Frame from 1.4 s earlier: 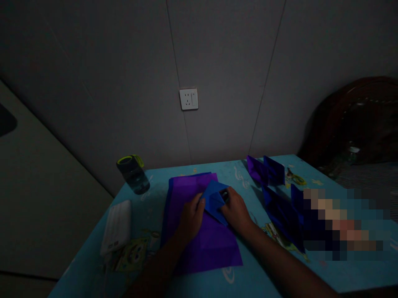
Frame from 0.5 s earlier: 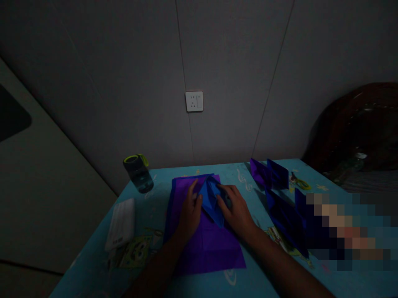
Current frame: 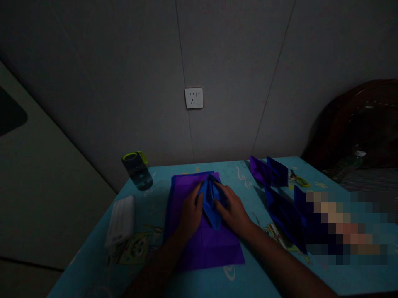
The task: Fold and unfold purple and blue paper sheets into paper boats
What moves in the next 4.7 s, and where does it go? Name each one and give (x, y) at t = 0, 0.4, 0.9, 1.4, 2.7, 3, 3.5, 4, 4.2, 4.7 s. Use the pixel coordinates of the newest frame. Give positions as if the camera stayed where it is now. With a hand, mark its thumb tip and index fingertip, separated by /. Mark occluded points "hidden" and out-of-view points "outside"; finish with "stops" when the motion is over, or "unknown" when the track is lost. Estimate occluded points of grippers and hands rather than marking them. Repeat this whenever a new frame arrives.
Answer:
light blue paper boat / sheet: (211, 200) (216, 200) (221, 206) (222, 208) (218, 199) (219, 198) (215, 197) (211, 196) stops
left hand: (202, 193)/(203, 182) (204, 194)/(207, 185) (212, 199)/(215, 188) (213, 203)/(217, 193) (218, 211)/(212, 195) (215, 207)/(211, 193) (206, 196)/(205, 189) (197, 190)/(201, 202) (196, 190)/(201, 199) (199, 191)/(200, 196)
right hand: (216, 200)/(214, 182) (219, 196)/(220, 188) (227, 187)/(224, 189) (225, 189)/(225, 187) (231, 185)/(224, 187) (233, 182)/(227, 182) (225, 188)/(223, 183) (222, 195)/(221, 179) (221, 199)/(220, 179) (222, 198)/(224, 181)

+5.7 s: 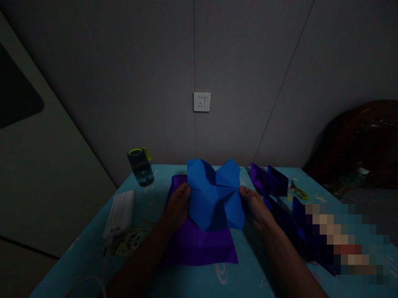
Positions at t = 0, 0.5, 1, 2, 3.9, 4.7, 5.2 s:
light blue paper boat / sheet: (215, 194) (214, 191) (199, 200) (192, 226) (197, 216) stops
left hand: (194, 189)/(194, 188) (175, 178)/(177, 179) (157, 206)/(156, 193) (146, 232)/(130, 198) (176, 225)/(176, 210) (180, 232)/(176, 210) (176, 223)/(174, 206)
right hand: (235, 187)/(233, 193) (256, 180)/(254, 187) (242, 183)/(239, 185) (260, 210)/(248, 216) unknown

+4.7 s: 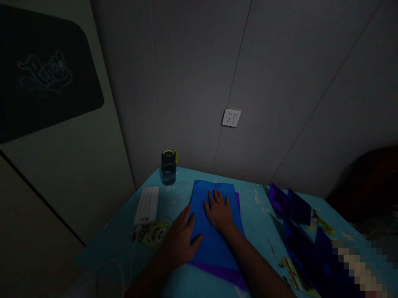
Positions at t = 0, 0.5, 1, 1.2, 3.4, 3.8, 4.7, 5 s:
light blue paper boat / sheet: (213, 223) (213, 225) (213, 225) (221, 214) hidden hidden hidden hidden
purple-topped stack of paper sheets: (224, 272) (224, 272) (235, 280) (233, 270) (209, 221) (214, 223) (210, 222) (210, 222)
left hand: (199, 236)/(196, 214) (197, 227)/(194, 210) (202, 212)/(200, 202) (204, 204)/(200, 190) unknown
right hand: (204, 202)/(209, 192) (228, 210)/(236, 199) (230, 204)/(238, 194) (245, 195)/(243, 186) (252, 249)/(233, 233) (242, 254)/(232, 239) (221, 211)/(225, 200) (232, 217)/(236, 206)

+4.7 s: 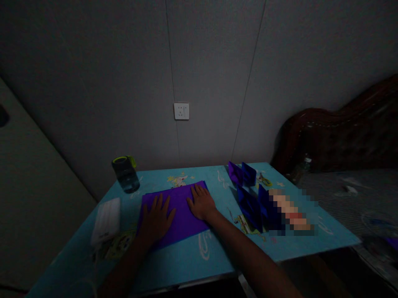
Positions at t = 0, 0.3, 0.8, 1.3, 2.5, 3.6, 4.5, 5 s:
left hand: (173, 211)/(169, 198) (162, 211)/(155, 202) (163, 209)/(157, 201) (162, 213)/(158, 204) (169, 229)/(169, 209) (170, 239)/(175, 216) (152, 206)/(149, 197) (150, 205)/(144, 195)
right hand: (187, 199)/(191, 188) (196, 200)/(201, 190) (198, 199)/(198, 191) (193, 201)/(203, 189) (189, 205)/(187, 203) (191, 232)/(183, 216) (204, 192)/(207, 185) (203, 194)/(204, 188)

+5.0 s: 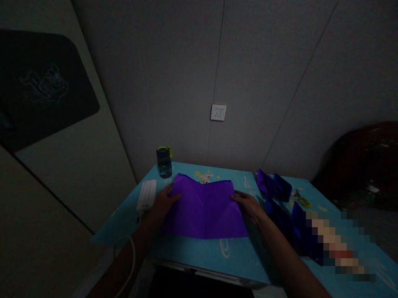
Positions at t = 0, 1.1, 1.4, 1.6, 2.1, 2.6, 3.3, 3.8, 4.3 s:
purple-topped stack of paper sheets: (204, 209) (213, 194) stops
dark blue paper boat / sheet: (280, 221) (280, 221) (280, 221) (280, 221) (273, 217) (277, 222) (218, 190) (216, 190) (219, 187)
left hand: (181, 192)/(177, 183) (192, 183)/(190, 179) (194, 187)/(202, 181) (200, 191)/(204, 185) (204, 193)/(206, 184) (214, 190)/(216, 185) (210, 187)/(213, 185) (213, 194)/(209, 186) (211, 191)/(209, 183)
right hand: (229, 195)/(230, 190) (237, 190)/(238, 187) (227, 189)/(227, 186) (221, 192)/(225, 186) (266, 196)/(267, 198) (289, 210)/(286, 213) (226, 184)/(223, 182) (225, 186)/(224, 182) (230, 185)/(230, 184)

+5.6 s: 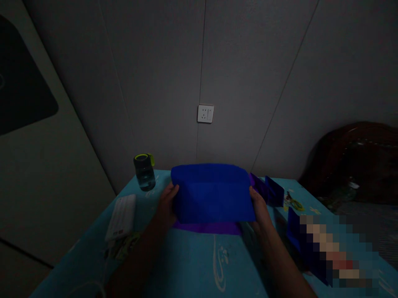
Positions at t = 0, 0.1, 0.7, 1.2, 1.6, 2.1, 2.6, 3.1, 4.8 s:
dark blue paper boat / sheet: (213, 194) (213, 195) (212, 227) (212, 235) (205, 215) (208, 195) (205, 206) (204, 204) (198, 203)
left hand: (184, 186)/(186, 180) (181, 185)/(183, 178) (175, 206)/(175, 191) (169, 199)/(170, 187) (165, 190)/(163, 178) (175, 210)/(174, 211) (179, 205)/(181, 193) (196, 206)/(192, 193) (178, 184)/(178, 184)

